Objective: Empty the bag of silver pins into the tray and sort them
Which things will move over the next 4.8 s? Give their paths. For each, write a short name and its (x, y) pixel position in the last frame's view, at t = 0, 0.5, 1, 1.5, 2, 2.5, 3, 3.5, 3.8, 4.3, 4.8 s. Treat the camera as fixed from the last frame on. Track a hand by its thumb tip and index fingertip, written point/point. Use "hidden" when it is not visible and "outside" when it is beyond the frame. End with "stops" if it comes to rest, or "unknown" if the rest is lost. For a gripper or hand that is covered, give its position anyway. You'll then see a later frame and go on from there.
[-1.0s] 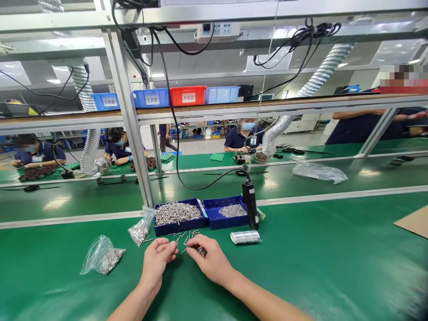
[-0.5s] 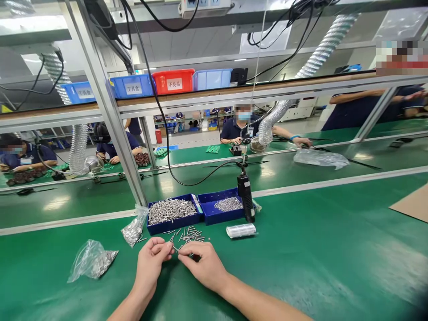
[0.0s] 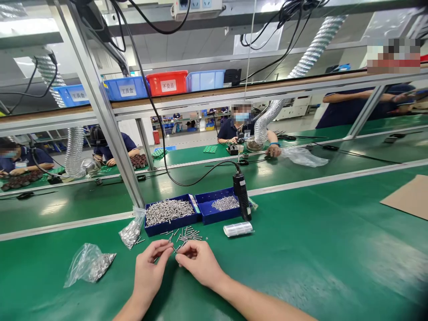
silver pin: hidden hidden hidden hidden (178, 249) (177, 247) (176, 249) (179, 258) (190, 251) hidden hidden
left hand: (174, 251)/(168, 244) (164, 242)/(158, 231) (154, 234)/(149, 226) (157, 237)/(150, 227) (168, 245)/(162, 233) (173, 248)/(164, 232) (175, 250)/(167, 234) (178, 255)/(174, 244) (163, 242)/(162, 234) (164, 248)/(167, 239) (164, 248)/(168, 239)
right hand: (177, 257)/(178, 258) (182, 253)/(178, 252) (188, 250)/(186, 251) (173, 247)/(172, 239) (183, 243)/(182, 247) (184, 247)/(183, 252) (183, 249)/(180, 254) (186, 263)/(184, 266) (200, 253)/(197, 256) (182, 239)/(183, 240) (178, 249)/(177, 244)

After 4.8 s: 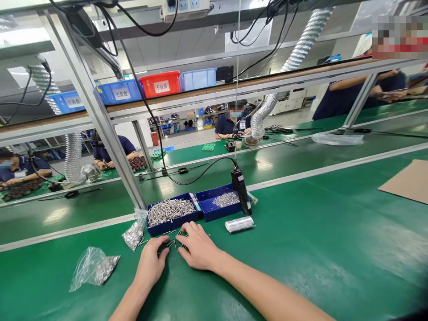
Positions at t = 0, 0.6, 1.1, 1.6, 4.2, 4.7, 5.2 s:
clear plastic bag of small metal parts: (94, 268) (94, 268) (105, 264) (122, 258) hidden hidden (120, 253)
silver pin: hidden hidden hidden (190, 283) hidden hidden (183, 269)
left hand: (167, 248)/(171, 238) (164, 244)/(168, 236) (93, 266)/(97, 243) (113, 253)/(113, 233) unknown
right hand: (181, 248)/(180, 242) (178, 247)/(180, 247) (176, 256)/(172, 259) (195, 292)/(193, 285) unknown

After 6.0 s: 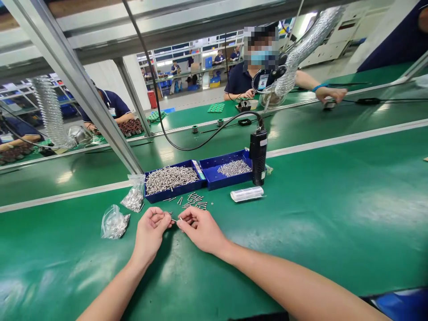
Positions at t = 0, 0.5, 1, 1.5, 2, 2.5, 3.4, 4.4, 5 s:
silver pin: (175, 221) (175, 219) (174, 222) (176, 223) (182, 213) (186, 215) (177, 221) (179, 224) (178, 215)
left hand: (172, 215)/(163, 214) (169, 217)/(159, 220) (169, 221)/(160, 221) (171, 220)/(164, 213) (164, 213)/(158, 206) (172, 218)/(166, 209) (174, 220)/(166, 204) (177, 225)/(171, 209) (175, 221)/(171, 208)
right hand: (178, 222)/(180, 221) (176, 220)/(182, 220) (176, 226)/(182, 220) (178, 227)/(179, 228) (187, 216)/(180, 216) (182, 224)/(179, 215) (182, 226)/(180, 220) (182, 227)/(178, 219) (184, 218)/(182, 211)

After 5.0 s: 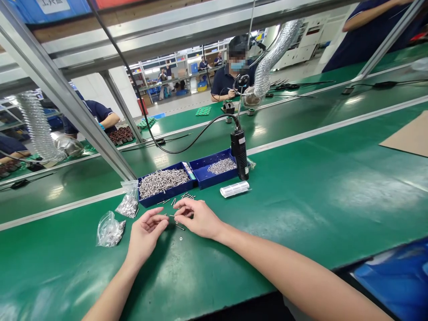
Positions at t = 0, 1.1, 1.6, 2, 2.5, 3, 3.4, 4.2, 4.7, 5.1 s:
silver pin: hidden hidden (173, 218) (173, 220) (175, 223) (177, 227) (181, 217) hidden hidden hidden
silver pin: hidden hidden hidden hidden hidden hidden hidden (183, 238) (175, 223) (174, 221)
right hand: (177, 218)/(174, 211) (185, 205)/(183, 199) (179, 220)/(175, 212) (178, 222)/(174, 214) (179, 225)/(176, 224) (184, 227)/(185, 229) (182, 212)/(183, 215) (196, 244)/(184, 238) (177, 223)/(172, 222) (176, 222)/(171, 222)

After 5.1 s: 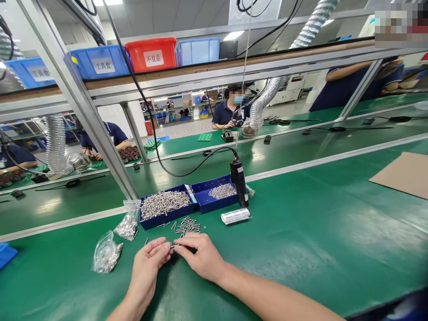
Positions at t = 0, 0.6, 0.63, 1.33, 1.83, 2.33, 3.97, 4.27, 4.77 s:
clear plastic bag of small metal parts: (107, 254) (107, 254) (107, 254) (107, 254) (107, 254) (107, 254) (111, 250) (114, 249) (110, 246)
silver pin: (174, 246) (175, 244) (175, 244) (178, 252) (188, 248) (187, 247) hidden hidden hidden
right hand: (177, 247)/(172, 246) (180, 249)/(181, 261) (180, 250)/(181, 262) (179, 262)/(176, 251) (195, 249)/(191, 250) (190, 253)/(187, 249) (187, 251)/(186, 253) (187, 251)/(186, 254) (184, 245)/(175, 240)

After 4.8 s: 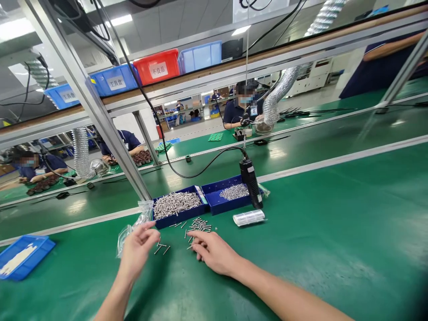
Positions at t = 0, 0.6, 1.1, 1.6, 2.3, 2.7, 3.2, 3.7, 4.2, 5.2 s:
silver pin: hidden (184, 245) (183, 245) (197, 256) hidden hidden hidden hidden hidden hidden
silver pin: hidden hidden hidden hidden hidden (194, 277) (186, 248) (184, 250) (195, 264) hidden
left hand: (158, 233)/(154, 224) (179, 242)/(175, 235) (179, 241)/(175, 233) (179, 241)/(175, 234) (173, 237)/(170, 231) (177, 241)/(174, 235) (182, 245)/(179, 236) (181, 247)/(178, 233) (188, 254)/(187, 242) (189, 261)/(195, 251)
right hand: (195, 245)/(186, 240) (187, 248)/(185, 248) (184, 246)/(186, 246) (203, 254)/(201, 259) (184, 282)/(189, 279) (200, 277)/(201, 277) (192, 249)/(194, 254) (188, 253)/(190, 256) (201, 267)/(200, 269) (206, 246)/(207, 242)

